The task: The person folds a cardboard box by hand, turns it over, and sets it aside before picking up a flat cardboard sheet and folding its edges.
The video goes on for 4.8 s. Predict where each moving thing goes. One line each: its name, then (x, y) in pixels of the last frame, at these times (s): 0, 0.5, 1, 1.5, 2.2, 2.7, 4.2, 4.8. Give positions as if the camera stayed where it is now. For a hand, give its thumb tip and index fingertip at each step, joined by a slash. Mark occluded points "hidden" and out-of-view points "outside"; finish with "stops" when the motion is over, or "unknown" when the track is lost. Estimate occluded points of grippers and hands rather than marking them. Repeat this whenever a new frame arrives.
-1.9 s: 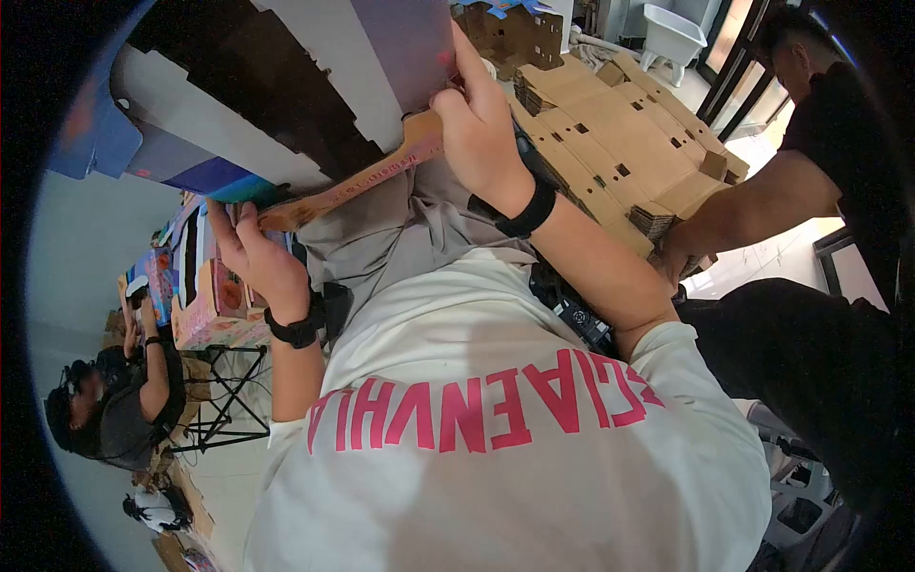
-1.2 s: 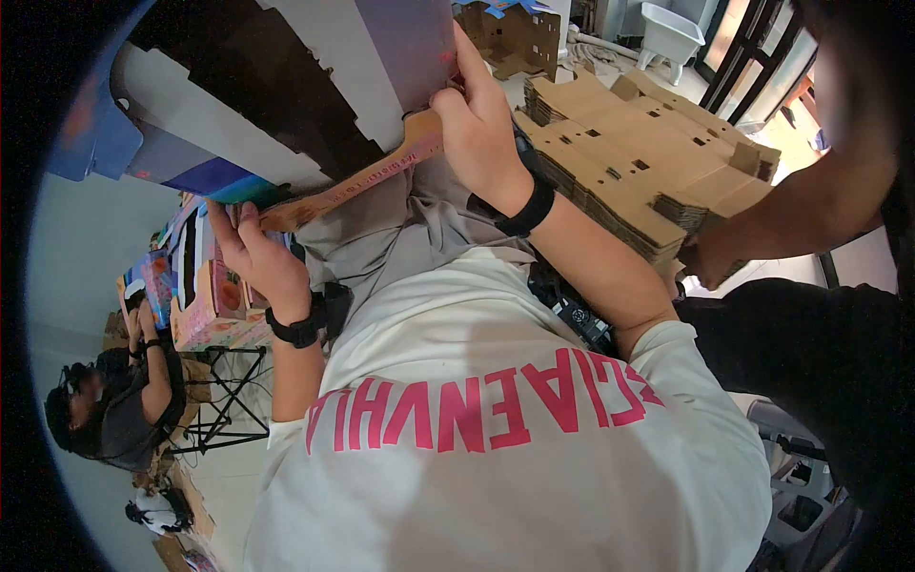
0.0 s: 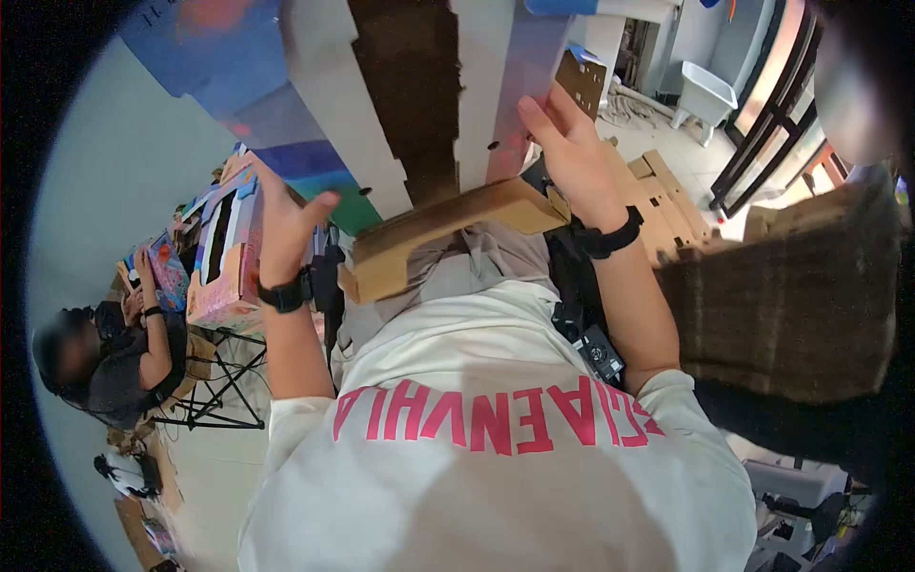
colorful printed cardboard fruit box: (400, 107) (246, 80) (361, 83) outside (388, 21) (389, 33) (433, 55) (424, 83)
left hand: (332, 187)/(291, 136) (268, 129)/(148, 127) (271, 194)/(276, 118) (264, 164)/(219, 148) (300, 152)/(304, 155) (301, 177)/(295, 143) (409, 200)/(294, 133) (255, 197)/(268, 175)
right hand: (522, 104)/(518, 79) (542, 105)/(574, 67) (542, 115)/(493, 56) (511, 114)/(567, 39) (530, 96)/(529, 66) (522, 112)/(515, 70) (453, 163)/(559, 64) (607, 103)/(568, 94)

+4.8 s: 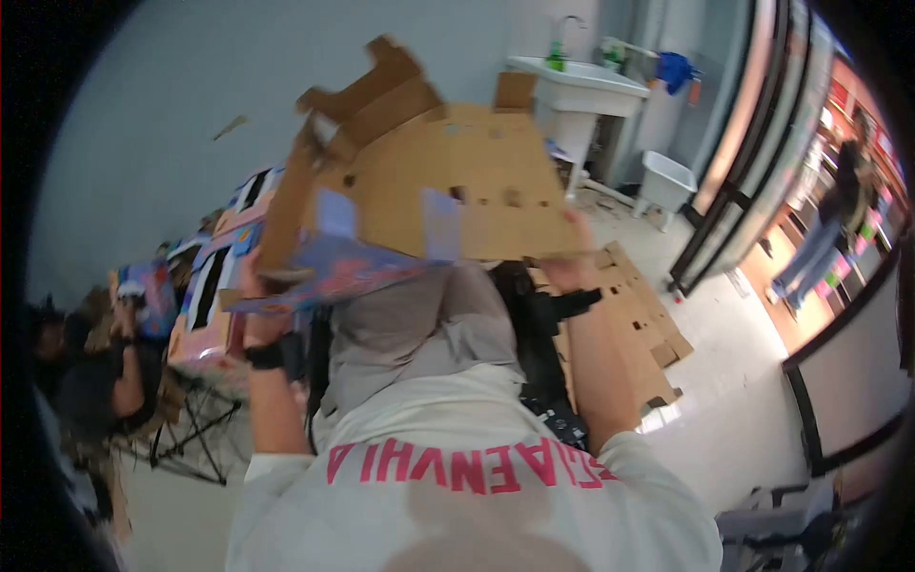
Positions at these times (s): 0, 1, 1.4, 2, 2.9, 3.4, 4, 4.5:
colorful printed cardboard fruit box: (422, 186) (507, 217) (624, 247) (621, 318) (617, 321) (614, 324) (597, 311) (597, 311)
left hand: (262, 261)/(274, 242) (348, 287)/(351, 261) (358, 290)/(373, 266) (348, 296)/(363, 273) (346, 291)/(356, 273) (331, 300)/(342, 280) (335, 293)/(345, 278) (338, 297)/(351, 285)
right hand: (570, 210)/(538, 202) (581, 276)/(572, 268) (659, 319)/(652, 310) (647, 401)/(657, 400) (584, 387)/(585, 384) (567, 413)/(564, 408) (565, 415)/(564, 409) (581, 395)/(584, 376)

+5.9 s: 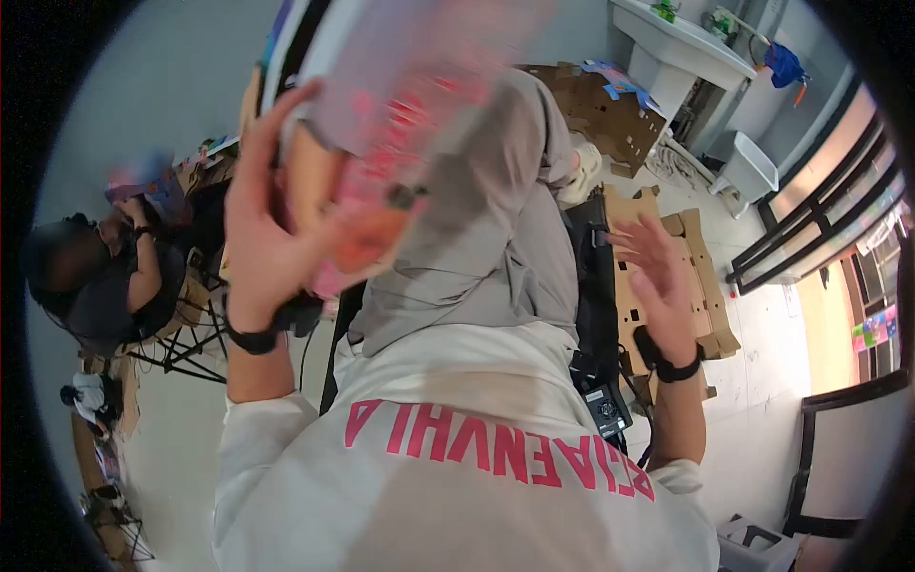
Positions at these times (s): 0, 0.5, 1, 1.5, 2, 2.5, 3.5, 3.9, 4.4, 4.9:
colorful printed cardboard fruit box: (386, 114) (638, 114) (567, 81) (515, 103) (519, 106) (519, 110) (521, 116) (522, 109) (487, 36) (512, 30)
left hand: (365, 202)/(324, 94) (513, 190)/(509, 111) (419, 136)/(411, 115) (408, 160)/(396, 148) (413, 175)/(407, 152) (413, 176)/(408, 154) (415, 190)/(406, 150) (424, 158)/(394, 123) (419, 56)/outside (459, 64)/(554, 24)
right hand: (628, 279)/(641, 219) (661, 223)/(667, 188) (638, 143)/(641, 125) (574, 176)/(611, 140) (579, 179)/(608, 139) (583, 188)/(608, 145) (581, 205)/(603, 158) (591, 187)/(605, 155) (606, 182)/(688, 165) (583, 188)/(659, 143)

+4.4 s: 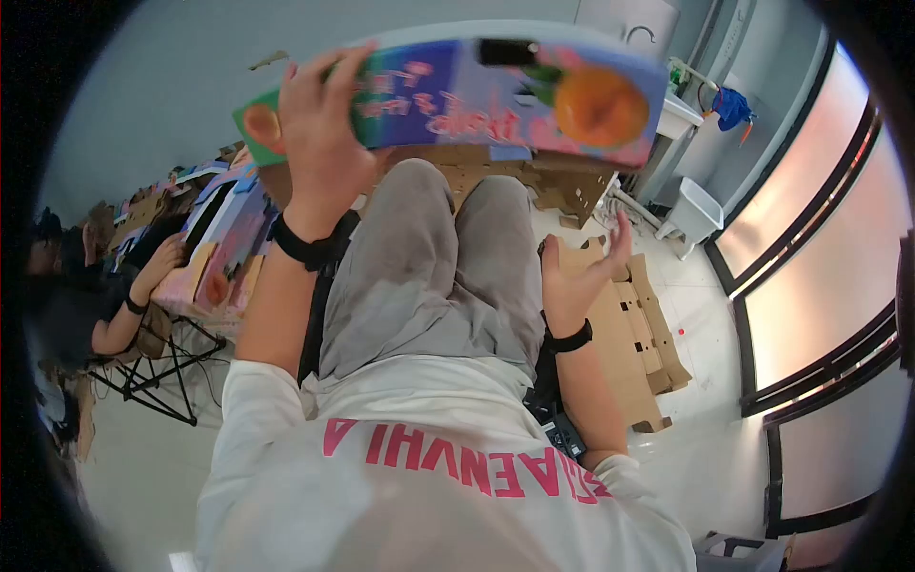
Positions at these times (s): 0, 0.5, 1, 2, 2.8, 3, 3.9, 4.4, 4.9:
colorful printed cardboard fruit box: (457, 100) (475, 98) (489, 134) (500, 156) (496, 172) (498, 171) (465, 195) (464, 195) (555, 223)
left hand: (404, 121)/(378, 42) (443, 136)/(522, 111) (401, 187)/(389, 181) (401, 222)/(400, 194) (417, 240)/(395, 173) (437, 245)/(393, 168) (351, 212)/(356, 198) (357, 211)/(368, 203) (374, 210)/(395, 212)
right hand: (554, 235)/(626, 217) (533, 241)/(601, 200) (514, 243)/(546, 205) (546, 242)/(564, 205) (553, 250)/(582, 200) (510, 269)/(583, 205) (589, 265)/(567, 257) (576, 247)/(554, 240) (609, 254)/(612, 243)

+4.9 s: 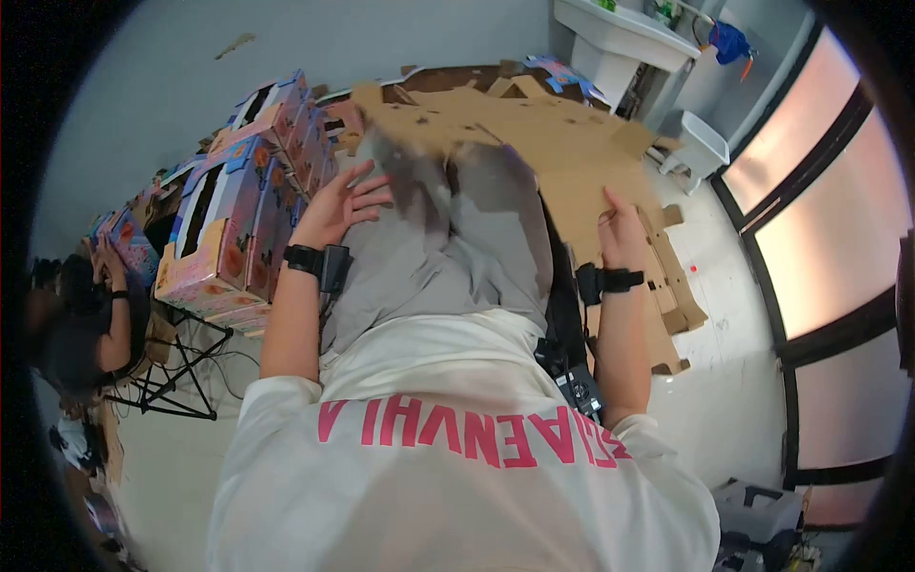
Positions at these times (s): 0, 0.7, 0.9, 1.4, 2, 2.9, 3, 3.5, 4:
colorful printed cardboard fruit box: (550, 157) (631, 269) (645, 275) (647, 272) (640, 278) (647, 277) (644, 278) (657, 272) (633, 277)
left hand: (351, 167)/(376, 166) (356, 179)/(374, 173) (353, 184)/(369, 176) (350, 186)/(365, 177) (347, 187)/(362, 179) (336, 201)/(348, 191) (335, 202)/(345, 193) (331, 205)/(343, 198) (295, 220)/(306, 213)
right hand: (613, 187)/(615, 175) (639, 350)/(639, 345) (643, 354)/(644, 352) (644, 350)/(647, 352) (627, 380)/(628, 363) (637, 371)/(644, 368) (637, 368)/(642, 365) (599, 342)/(603, 332) (577, 355)/(575, 343)

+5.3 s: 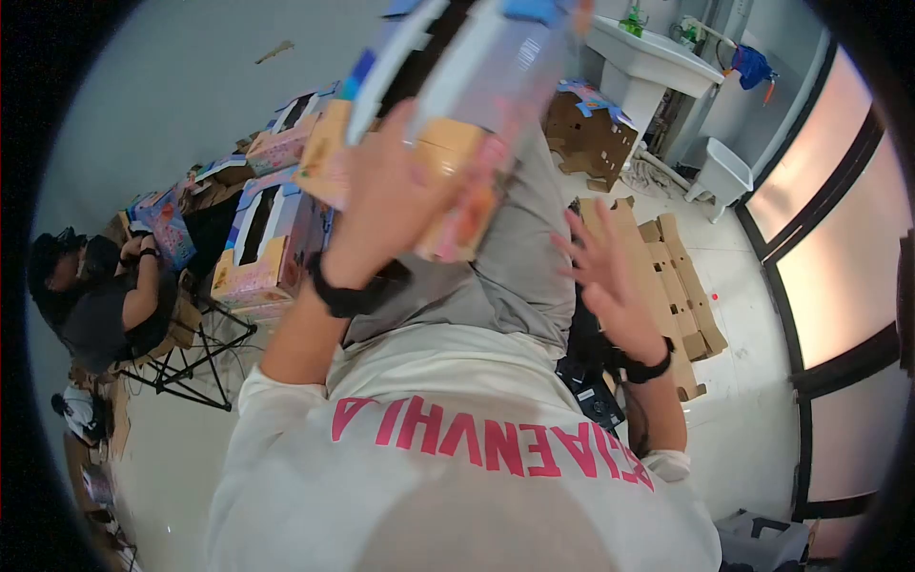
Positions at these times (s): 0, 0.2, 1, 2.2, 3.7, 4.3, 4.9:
colorful printed cardboard fruit box: (443, 93) (526, 112) (542, 169) (535, 175) (531, 206) (535, 49) (495, 147)
left hand: (461, 164)/(410, 106) (553, 223)/(524, 145) (452, 246)/(419, 160) (419, 231)/(402, 195) (460, 272)/(389, 168) (363, 125)/(367, 84) (391, 233)/(483, 208)
right hand: (587, 287)/(602, 204) (532, 252)/(601, 186) (621, 243)/(646, 200) (637, 261)/(664, 212) (618, 276)/(637, 212) (664, 272)/(781, 286) (634, 264)/(696, 222)

